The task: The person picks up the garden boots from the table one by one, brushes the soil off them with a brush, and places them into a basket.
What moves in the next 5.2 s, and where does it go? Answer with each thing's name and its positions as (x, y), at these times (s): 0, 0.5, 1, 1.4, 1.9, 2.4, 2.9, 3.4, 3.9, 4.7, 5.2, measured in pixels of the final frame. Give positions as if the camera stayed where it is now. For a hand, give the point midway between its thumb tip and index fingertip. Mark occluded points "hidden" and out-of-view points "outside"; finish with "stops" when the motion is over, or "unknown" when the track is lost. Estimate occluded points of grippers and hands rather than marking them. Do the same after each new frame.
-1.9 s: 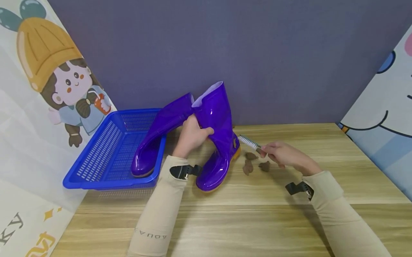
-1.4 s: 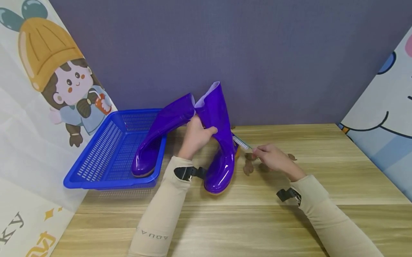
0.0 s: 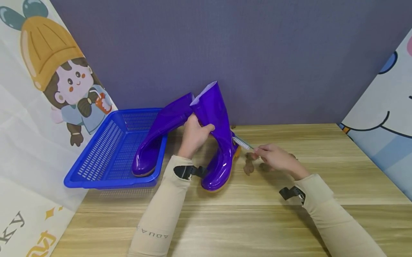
green scrub brush: (250, 148) (258, 149) (250, 149) (255, 152) (258, 145) (254, 151) (258, 147) (253, 150) (258, 150) (259, 152) (249, 149)

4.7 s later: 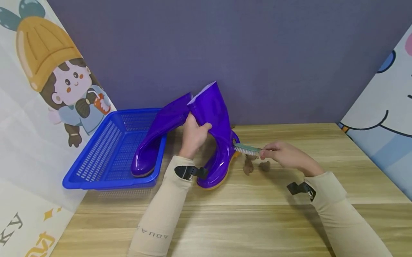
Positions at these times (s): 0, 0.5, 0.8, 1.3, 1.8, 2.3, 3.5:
purple rubber boot: (221, 137) (221, 137) (222, 137) (222, 137) (222, 137) (222, 137) (230, 137)
green scrub brush: (258, 151) (248, 149) (253, 152) (258, 144) (253, 151) (260, 153) (267, 140)
left hand: (208, 117) (209, 117) (208, 117) (207, 116) (205, 116) (205, 115) (221, 119)
right hand: (263, 156) (255, 154) (260, 157) (263, 150) (259, 157) (267, 156) (272, 144)

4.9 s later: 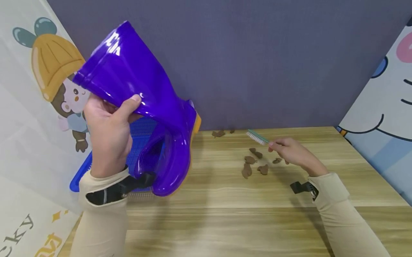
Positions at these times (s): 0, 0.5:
purple rubber boot: (161, 109) (127, 104)
left hand: (128, 85) (94, 81)

